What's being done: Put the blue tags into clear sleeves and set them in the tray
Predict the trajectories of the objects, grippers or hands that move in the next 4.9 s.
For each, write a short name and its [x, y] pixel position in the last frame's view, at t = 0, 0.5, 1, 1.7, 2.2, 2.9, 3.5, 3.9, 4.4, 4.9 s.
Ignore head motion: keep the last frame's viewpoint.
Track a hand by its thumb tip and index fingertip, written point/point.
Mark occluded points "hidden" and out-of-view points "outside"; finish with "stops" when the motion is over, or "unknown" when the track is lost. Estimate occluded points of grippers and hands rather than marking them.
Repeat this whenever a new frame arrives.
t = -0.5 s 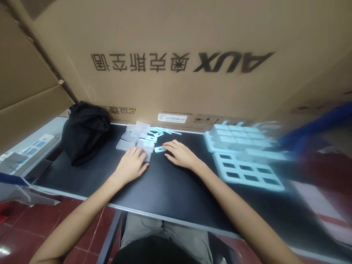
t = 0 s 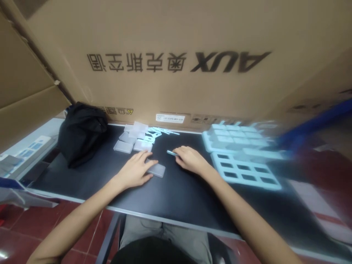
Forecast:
clear plastic sleeve: [157, 170] [163, 159] [168, 156] [166, 164] [163, 167] [167, 165] [168, 165] [172, 163] [174, 163] [241, 153]
light blue slotted tag: [172, 153] [179, 151] [179, 154] [172, 164] [168, 168] [175, 164] [175, 163] [175, 158] [176, 159] [241, 150]
thin light blue strip: [172, 133] [172, 133] [172, 133] [172, 133] [172, 133] [173, 133] [174, 133] [188, 136] [176, 156] [240, 148]
left hand: [151, 174]/[157, 162] [165, 167]/[166, 151] [170, 165]/[171, 145] [175, 177]/[177, 154] [170, 174]/[174, 161] [174, 176]/[177, 155] [175, 171]/[172, 162] [170, 165]/[172, 158] [172, 166]/[174, 157] [161, 154]/[161, 149]
right hand: [177, 156]/[175, 156] [182, 156]/[183, 157] [183, 156]/[181, 165] [172, 162]/[175, 175] [181, 140]/[180, 138] [179, 136]/[177, 134] [180, 137]/[176, 132] [183, 138]/[185, 136] [176, 162]/[171, 156] [238, 153]/[234, 147]

